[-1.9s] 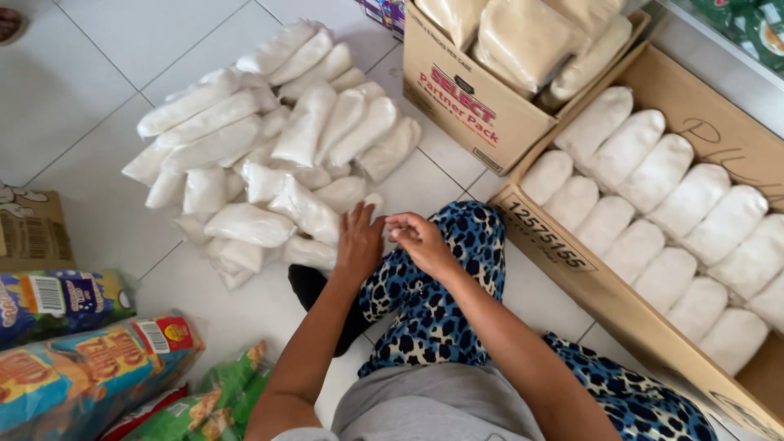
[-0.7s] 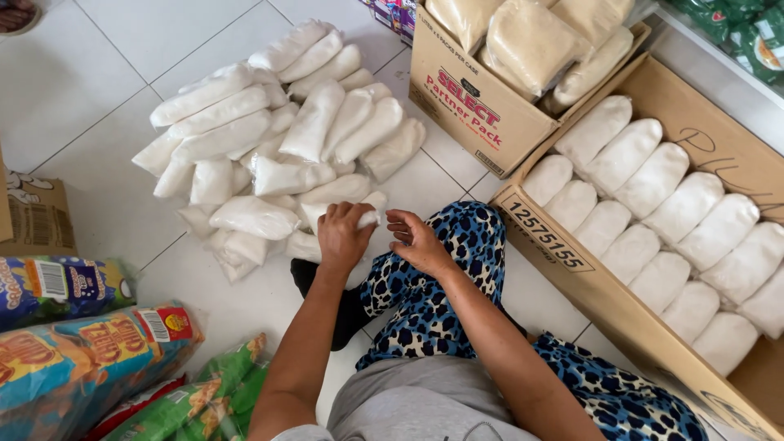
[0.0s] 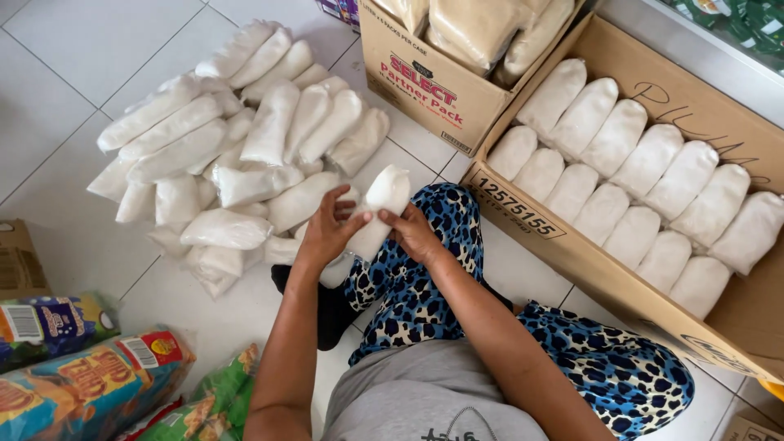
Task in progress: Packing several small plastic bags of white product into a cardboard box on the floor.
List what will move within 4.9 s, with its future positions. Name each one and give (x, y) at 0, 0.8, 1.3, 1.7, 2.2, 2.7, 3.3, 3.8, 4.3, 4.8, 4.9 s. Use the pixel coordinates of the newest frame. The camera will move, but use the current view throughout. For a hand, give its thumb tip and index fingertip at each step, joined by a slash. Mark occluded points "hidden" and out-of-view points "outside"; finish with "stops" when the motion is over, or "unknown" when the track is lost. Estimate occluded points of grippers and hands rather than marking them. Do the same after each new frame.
small plastic bag of white product: (380, 211) (414, 227) (474, 230) (503, 248) (559, 226) (602, 118) (537, 154) (530, 151) (524, 153) stops
left hand: (369, 214)/(347, 189) (399, 249)/(392, 234) (469, 240)/(459, 218) (497, 248)/(491, 240) (531, 249)/(533, 215) (563, 141)/(578, 106) (528, 159)/(532, 143) (542, 191)/(523, 188) (542, 197)/(520, 202) stops
right hand: (379, 213)/(376, 205) (432, 208)/(423, 197) (505, 207)/(481, 199) (516, 248)/(512, 228) (561, 242)/(562, 224) (607, 130)/(618, 112) (541, 163)/(553, 154) (527, 168)/(541, 163) (525, 167)/(529, 170) (531, 163)/(536, 128) (531, 165)/(534, 131)

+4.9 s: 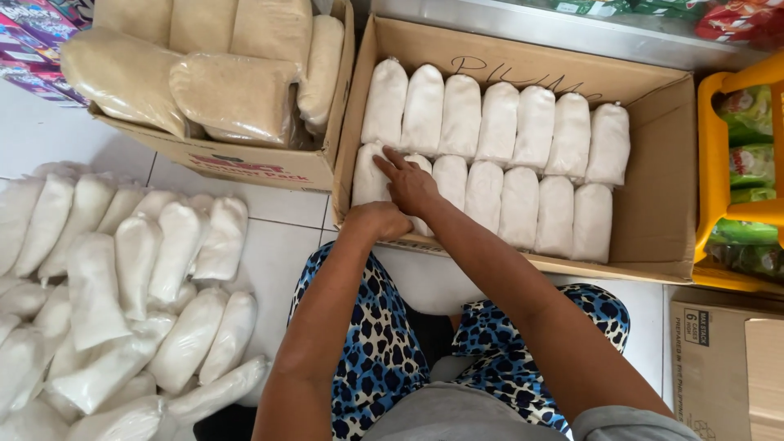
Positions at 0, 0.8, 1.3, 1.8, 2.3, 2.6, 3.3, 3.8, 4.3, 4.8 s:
small plastic bag of white product: (218, 391) (218, 391) (218, 391) (228, 371) (228, 369) (239, 361) (339, 336) (387, 308) (421, 291) (430, 179)
left hand: (403, 227)/(392, 233) (295, 304)/(295, 288) (226, 391)/(215, 367) (180, 400)/(160, 385) (181, 402)/(160, 375) (212, 415)/(187, 394) (332, 382)/(325, 350) (400, 368)/(389, 332) (416, 347)/(408, 308) (418, 226)/(407, 193)
right hand: (391, 189)/(376, 155) (315, 269)/(307, 256) (214, 369)/(208, 361) (223, 394)/(205, 365) (217, 382)/(217, 371) (224, 357)/(226, 346) (330, 321)/(329, 293) (396, 327)/(391, 293) (435, 335)/(427, 296) (436, 229)/(445, 182)

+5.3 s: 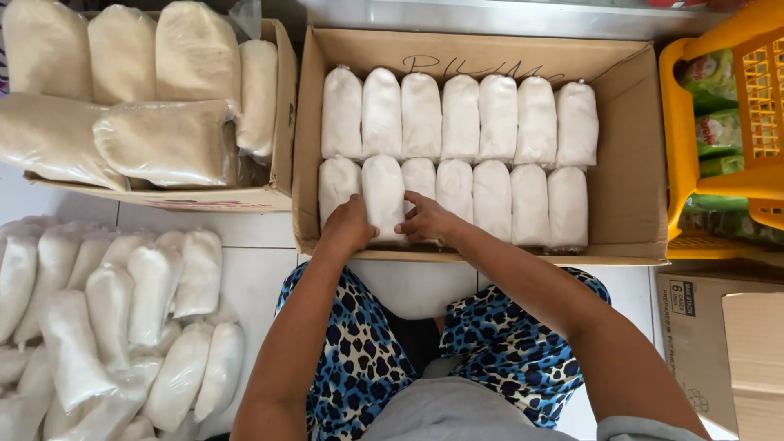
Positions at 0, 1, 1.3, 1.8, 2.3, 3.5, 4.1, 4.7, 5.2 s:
small plastic bag of white product: (219, 371) (219, 371) (219, 371) (219, 371) (219, 371) (241, 367) (267, 366) (326, 353) (381, 346)
left hand: (377, 231)/(358, 210) (367, 230)/(358, 223) (362, 224)/(357, 220) (350, 230)/(344, 229) (222, 353)/(210, 354) (231, 396)/(231, 399) (252, 404)/(262, 392) (312, 398)/(309, 362) (381, 383)/(375, 352)
right hand: (395, 228)/(401, 195) (393, 231)/(402, 232) (392, 234)/(406, 235) (395, 233)/(409, 222) (375, 206)/(374, 196) (234, 385)/(229, 382) (268, 404)/(276, 389) (345, 412)/(334, 371) (391, 378)/(382, 334)

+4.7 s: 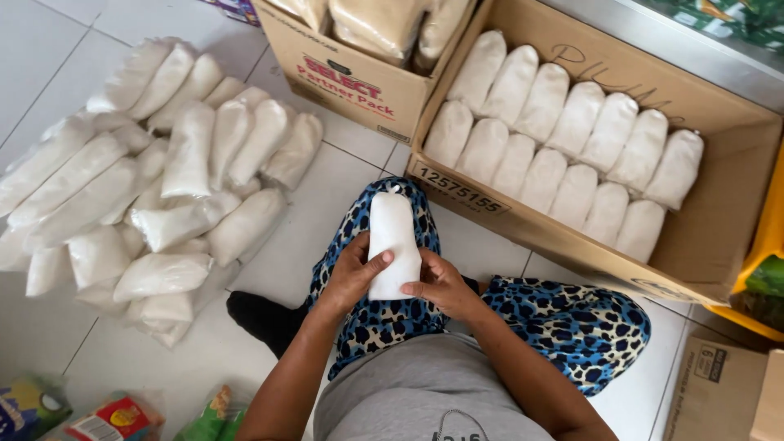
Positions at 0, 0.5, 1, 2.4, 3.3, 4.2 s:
small plastic bag of white product: (393, 245) (442, 259) (471, 265) (503, 240) (524, 166) (524, 168)
left hand: (392, 252)/(387, 236) (449, 271)/(450, 250) (489, 268)/(482, 240) (507, 266)/(503, 228) (514, 180)/(515, 156) (522, 186)/(517, 156)
right hand: (405, 285)/(402, 255) (464, 267)/(459, 242) (495, 265)/(492, 251) (533, 261)/(524, 234) (534, 186)/(554, 163) (527, 195)/(543, 169)

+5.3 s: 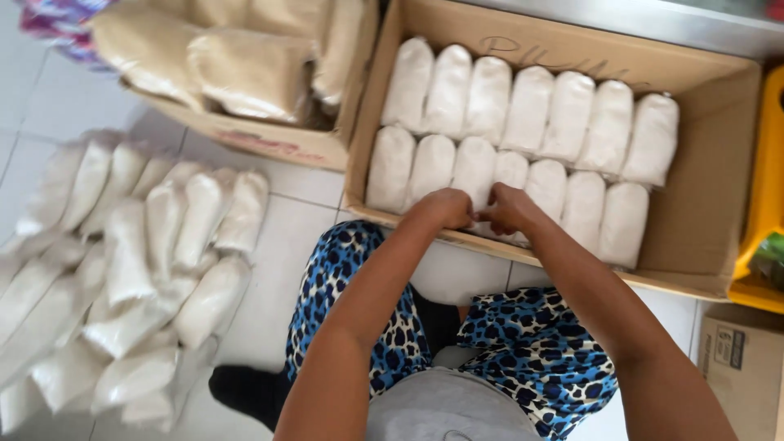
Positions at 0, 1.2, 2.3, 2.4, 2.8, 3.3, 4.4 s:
small plastic bag of white product: (473, 175) (459, 190) stops
small plastic bag of white product: (136, 376) (136, 376) (142, 389) (167, 369) (224, 348) (236, 338) (253, 327)
left hand: (470, 227)/(467, 220) (254, 314)/(247, 305) (175, 369)/(193, 357) (202, 350)/(217, 343) (248, 318)/(260, 306) (228, 368)/(211, 350) (242, 340)/(248, 336)
right hand: (475, 218)/(490, 207) (291, 311)/(286, 304) (250, 341)/(244, 340) (248, 341)/(240, 336) (247, 339)/(241, 320) (252, 339)/(248, 319) (259, 344)/(276, 338)

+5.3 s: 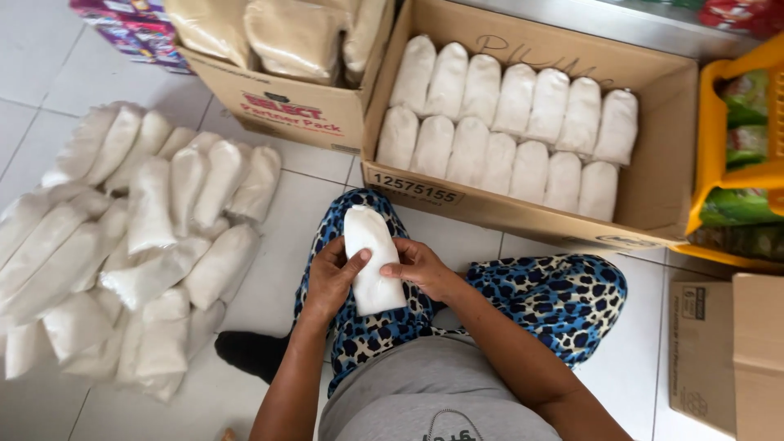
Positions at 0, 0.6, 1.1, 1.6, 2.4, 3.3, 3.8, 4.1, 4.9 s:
small plastic bag of white product: (372, 258) (433, 256) (454, 242) (469, 243) (543, 109) (523, 142) (518, 140) (519, 143) (499, 145)
left hand: (370, 252)/(365, 242) (431, 256)/(425, 243) (456, 233)/(450, 219) (463, 255)/(440, 219) (516, 162)/(508, 109) (497, 180)/(497, 133) (500, 179)/(502, 151) (500, 187)/(505, 178) (473, 141)/(479, 132)
right hand: (383, 268)/(376, 250) (440, 251)/(435, 238) (459, 269)/(457, 242) (469, 273)/(463, 250) (529, 157)/(534, 126) (519, 182)/(530, 156) (515, 184)/(522, 157) (520, 184)/(528, 159) (513, 158)/(528, 134)

